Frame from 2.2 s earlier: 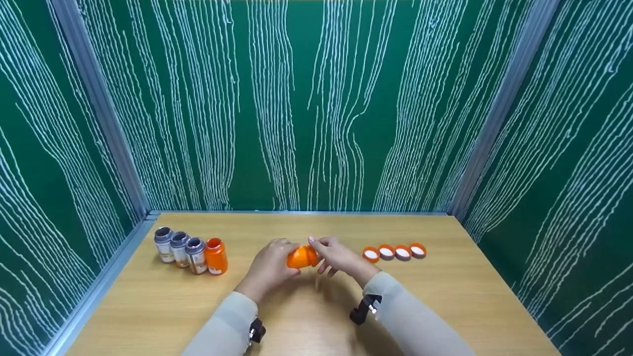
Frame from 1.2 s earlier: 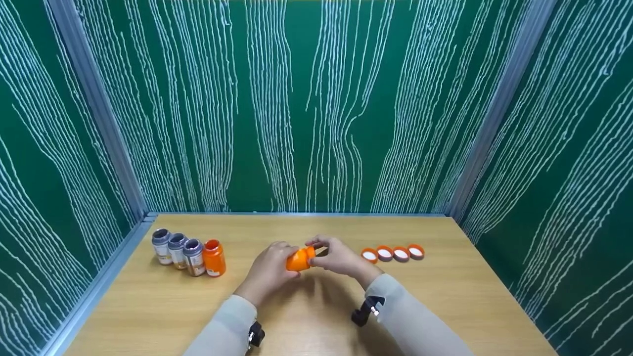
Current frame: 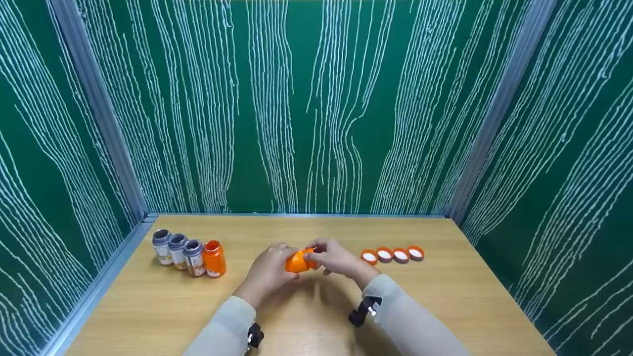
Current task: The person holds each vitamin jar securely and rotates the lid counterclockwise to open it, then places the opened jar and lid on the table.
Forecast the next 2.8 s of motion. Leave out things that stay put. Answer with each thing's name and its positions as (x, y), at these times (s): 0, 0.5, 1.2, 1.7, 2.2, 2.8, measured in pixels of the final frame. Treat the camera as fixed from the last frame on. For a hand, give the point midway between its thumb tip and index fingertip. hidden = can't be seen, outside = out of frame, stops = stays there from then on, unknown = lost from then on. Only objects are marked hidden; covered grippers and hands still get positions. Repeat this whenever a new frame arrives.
orange vitamin jar: (295, 263) (298, 263) (297, 264) (295, 263) (294, 262) (274, 263)
orange jar lid: (311, 258) (314, 259) (313, 261) (311, 257) (314, 253) (334, 251)
left hand: (313, 262) (316, 262) (315, 263) (314, 263) (311, 262) (289, 263)
right hand: (317, 254) (319, 246) (320, 250) (318, 253) (322, 254) (341, 251)

